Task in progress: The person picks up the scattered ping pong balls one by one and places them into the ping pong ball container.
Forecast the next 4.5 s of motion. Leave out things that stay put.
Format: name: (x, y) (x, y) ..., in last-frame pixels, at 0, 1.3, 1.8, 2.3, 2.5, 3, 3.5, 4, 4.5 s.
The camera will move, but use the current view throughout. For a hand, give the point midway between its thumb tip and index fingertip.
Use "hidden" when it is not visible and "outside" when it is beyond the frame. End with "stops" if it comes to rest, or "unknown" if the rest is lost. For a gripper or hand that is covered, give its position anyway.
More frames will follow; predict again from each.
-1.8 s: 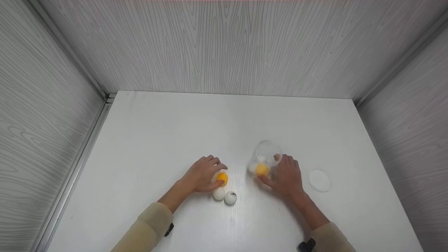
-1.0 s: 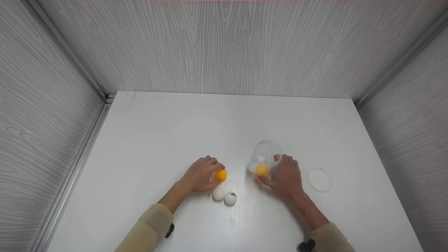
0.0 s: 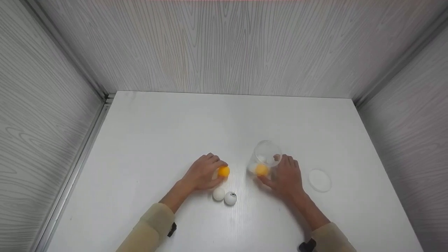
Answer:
orange ping pong ball: (223, 172) (239, 164) (249, 157) (255, 154) (257, 153) (262, 151) (264, 150) (265, 149) (258, 158)
left hand: (222, 167) (238, 161) (248, 154) (253, 151) (254, 149) (260, 148) stops

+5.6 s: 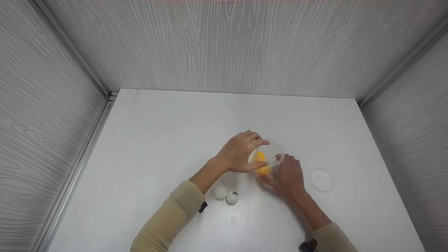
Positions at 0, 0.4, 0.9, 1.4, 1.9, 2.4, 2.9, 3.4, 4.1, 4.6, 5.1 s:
left hand: (265, 150) (259, 150) (251, 154) (241, 158) (233, 164) (226, 169) (224, 175) (222, 179) (220, 184) stops

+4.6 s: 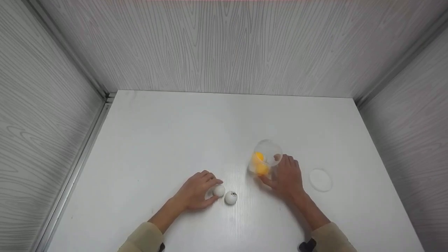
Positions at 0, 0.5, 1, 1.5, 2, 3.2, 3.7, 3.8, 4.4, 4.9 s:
plain white ping pong ball: (219, 191) (219, 190) (217, 186) (217, 181) (223, 178) (241, 167) (250, 162) (253, 161) (263, 155) (270, 151)
left hand: (217, 186) (216, 186) (214, 182) (215, 177) (221, 174) (238, 164) (246, 159) (249, 157) (259, 152) (266, 149)

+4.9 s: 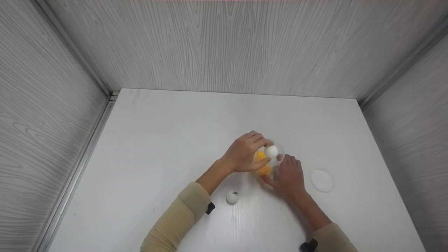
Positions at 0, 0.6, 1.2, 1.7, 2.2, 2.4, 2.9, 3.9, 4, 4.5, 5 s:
left hand: (268, 149) (270, 147) (271, 146) (272, 147) (269, 147) (267, 148) (256, 150) (240, 168) (239, 171) (235, 180) (234, 188)

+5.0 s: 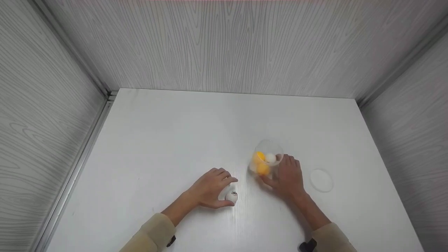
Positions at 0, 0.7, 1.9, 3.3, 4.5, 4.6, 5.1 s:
white ping pong ball with logo: (232, 197) (231, 196) (230, 191) (243, 170) (268, 157) (268, 156) (266, 151)
left hand: (233, 188) (232, 192) (231, 188) (242, 168) (266, 154) (267, 153) (266, 148)

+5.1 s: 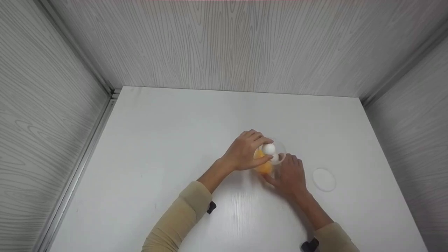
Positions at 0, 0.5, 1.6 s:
white ping pong ball with logo: (269, 149) (270, 162) (270, 162)

